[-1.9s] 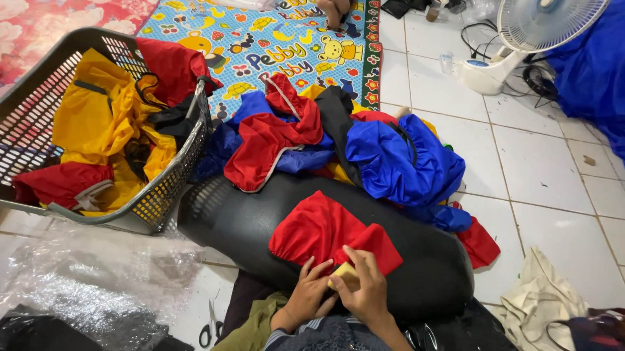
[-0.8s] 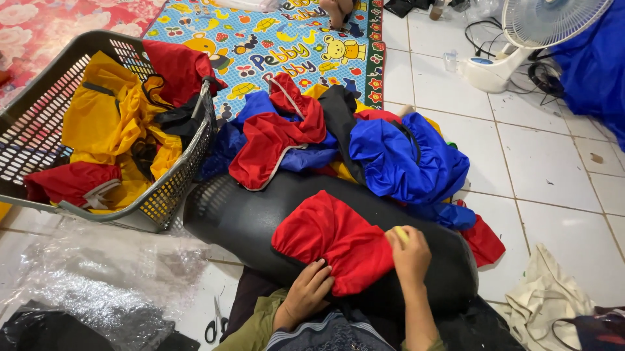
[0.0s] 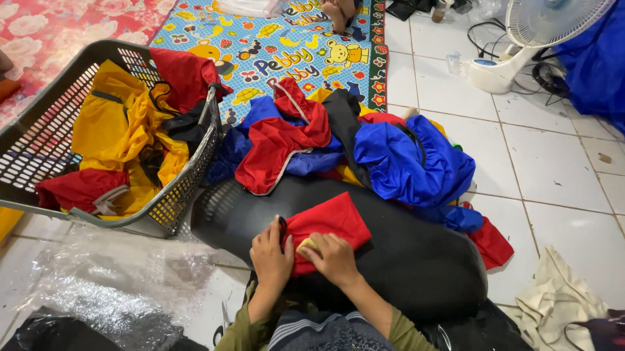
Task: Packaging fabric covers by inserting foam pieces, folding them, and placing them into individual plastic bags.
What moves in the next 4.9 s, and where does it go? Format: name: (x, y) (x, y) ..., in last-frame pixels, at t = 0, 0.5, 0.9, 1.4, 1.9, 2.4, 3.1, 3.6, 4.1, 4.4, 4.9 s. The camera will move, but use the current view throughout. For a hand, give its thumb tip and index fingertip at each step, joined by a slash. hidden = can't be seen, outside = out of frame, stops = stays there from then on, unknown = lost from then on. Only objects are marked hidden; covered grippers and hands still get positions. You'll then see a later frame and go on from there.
red fabric cover: (327, 226) (340, 238) (333, 231) (318, 201) (354, 242) (355, 244) (370, 240) (378, 257) (371, 257) (363, 244) (342, 231)
yellow foam piece: (308, 246) (303, 236) (318, 245) (434, 239) (382, 240) (391, 221) (371, 276) (398, 276) (407, 254) (400, 261) (345, 253)
left hand: (290, 240)/(276, 217) (295, 246)/(289, 228) (295, 241)/(291, 231) (306, 230)/(311, 211) (344, 276)/(345, 274) (349, 281)/(349, 280) (346, 278)/(361, 286) (380, 249)/(389, 240) (370, 239)/(364, 233) (358, 228)/(350, 223) (341, 262)/(342, 266)
right hand: (302, 249)/(313, 244) (298, 239)/(305, 231) (313, 248)/(322, 237) (436, 228)/(445, 232) (381, 240)/(392, 239) (391, 221)/(401, 218) (383, 258)/(369, 262) (415, 264)/(406, 276) (412, 247)/(420, 251) (402, 254)/(413, 255) (339, 245)/(350, 242)

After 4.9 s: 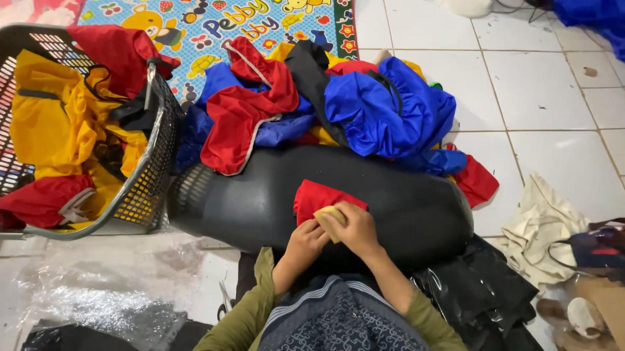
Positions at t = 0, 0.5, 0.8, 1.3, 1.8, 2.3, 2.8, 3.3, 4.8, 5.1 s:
red fabric cover: (322, 200) (319, 209) (326, 209) (328, 205) (325, 212) (324, 226) (318, 224) (318, 223) (330, 227) (339, 229)
yellow foam piece: (329, 221) (335, 202) (375, 204) (378, 212) stops
left hand: (327, 231)/(329, 235) (328, 234)/(333, 232) (325, 232)/(330, 232) (308, 229)/(307, 205) (320, 220)/(315, 201) (332, 234)/(323, 203) (283, 215)/(281, 192) (149, 326)/(106, 340) (287, 204)/(291, 188) (285, 250)/(283, 215)
right hand: (321, 216)/(332, 210) (331, 196)/(345, 194) (369, 205)/(384, 191) (314, 240)/(315, 216) (333, 216)/(340, 190) (333, 223)/(332, 201) (331, 218)/(331, 200) (332, 215)/(331, 198) (343, 221)/(347, 203) (354, 223)/(359, 205)

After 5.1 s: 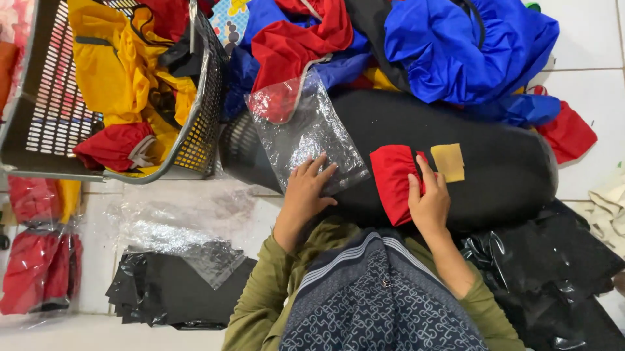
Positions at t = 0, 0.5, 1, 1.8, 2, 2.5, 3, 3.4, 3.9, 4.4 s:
red fabric cover: (394, 182) (392, 210) (413, 174) (356, 189) (347, 187) (344, 184) (339, 180) (349, 180) (350, 167) (352, 155)
clear plastic bag: (306, 137) (313, 128) (374, 98) (337, 158) (334, 153) (339, 153) (343, 153) (346, 156) (351, 143) (348, 145)
left hand: (335, 201)/(334, 166) (340, 164)/(345, 158) (370, 206)/(372, 186) (332, 190)/(363, 196) (321, 194)/(356, 197) (334, 190)/(360, 198) (324, 189)/(354, 203) (317, 203)/(311, 193) (347, 214)/(356, 183) (337, 208)/(340, 183)
right hand: (411, 177)/(419, 157) (404, 209)/(413, 176) (407, 201)/(435, 184) (345, 232)/(349, 213) (343, 221)/(338, 210) (360, 206)/(346, 200) (335, 245)/(333, 215) (350, 232)/(350, 217) (357, 208)/(352, 200) (359, 207)/(348, 191)

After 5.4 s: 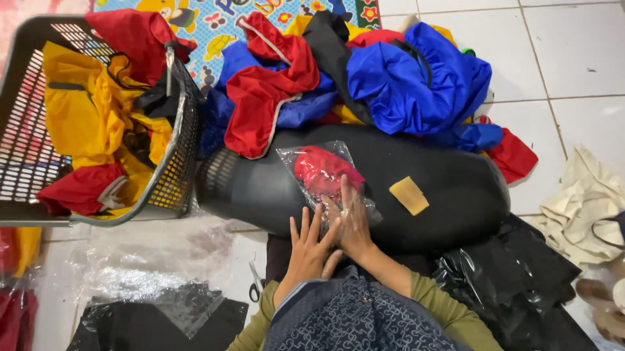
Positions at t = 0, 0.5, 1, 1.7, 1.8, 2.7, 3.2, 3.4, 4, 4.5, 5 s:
red fabric cover: (326, 174) (329, 189) (335, 176) (329, 177) (340, 190) (375, 233) (381, 179) (355, 188) (345, 203) (339, 214) (332, 210)
clear plastic bag: (327, 183) (331, 192) (332, 187) (330, 186) (340, 199) (362, 231) (374, 214) (353, 209) (344, 218) (340, 217) (332, 207)
left hand: (339, 250)/(338, 220) (308, 173)/(281, 155) (345, 199)/(336, 164) (334, 234)/(338, 213) (333, 223)/(338, 220) (323, 219)/(331, 211) (327, 205)/(316, 201) (328, 240)/(309, 239) (315, 238)/(322, 232) (307, 238)/(313, 237) (323, 240)/(319, 231)
right hand: (326, 213)/(324, 192) (348, 227)/(332, 218) (356, 239)/(342, 222) (348, 237)/(342, 198) (363, 245)/(357, 223) (421, 232)/(401, 220) (443, 199)/(433, 200) (404, 235)/(397, 237) (368, 246)/(368, 236) (373, 230)/(374, 232) (372, 201)/(367, 214)

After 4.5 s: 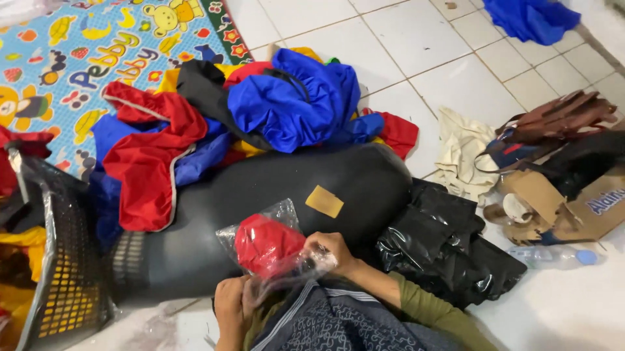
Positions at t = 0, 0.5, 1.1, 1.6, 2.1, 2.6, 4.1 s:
red fabric cover: (269, 246) (262, 244) (257, 229) (255, 230) (256, 232) (245, 236) (266, 229)
clear plastic bag: (270, 249) (261, 242) (255, 224) (253, 226) (252, 230) (242, 236) (265, 227)
left hand: (247, 284)/(254, 280) (260, 280)/(252, 273) (272, 246)/(257, 217) (261, 240)/(257, 217) (262, 240)/(259, 221) (268, 257)/(238, 249) (274, 248)/(258, 225)
right hand: (304, 247)/(306, 248) (296, 220)/(296, 234) (256, 254)/(244, 219) (258, 240)/(246, 214) (253, 222)/(245, 207) (269, 233)/(244, 226) (264, 239)/(250, 218)

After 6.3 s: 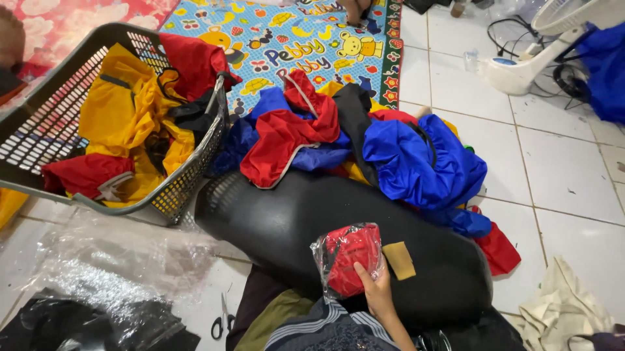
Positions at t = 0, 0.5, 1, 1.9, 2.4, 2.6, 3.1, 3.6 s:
red fabric cover: (352, 258) (347, 259) (358, 265) (414, 291) (424, 285) (425, 292) (420, 291) (373, 287)
clear plastic bag: (349, 259) (343, 260) (356, 266) (410, 292) (421, 286) (422, 294) (418, 295) (375, 291)
black plastic bag: hidden hidden (293, 174) (291, 231) (272, 237) (301, 239) (308, 236) (306, 234)
right hand: (356, 263)/(365, 246) (354, 264)/(364, 246) (353, 267)/(367, 249) (418, 299)/(443, 283) (426, 294)/(454, 276) (431, 301)/(456, 279) (437, 302)/(449, 287) (385, 266)/(385, 262)

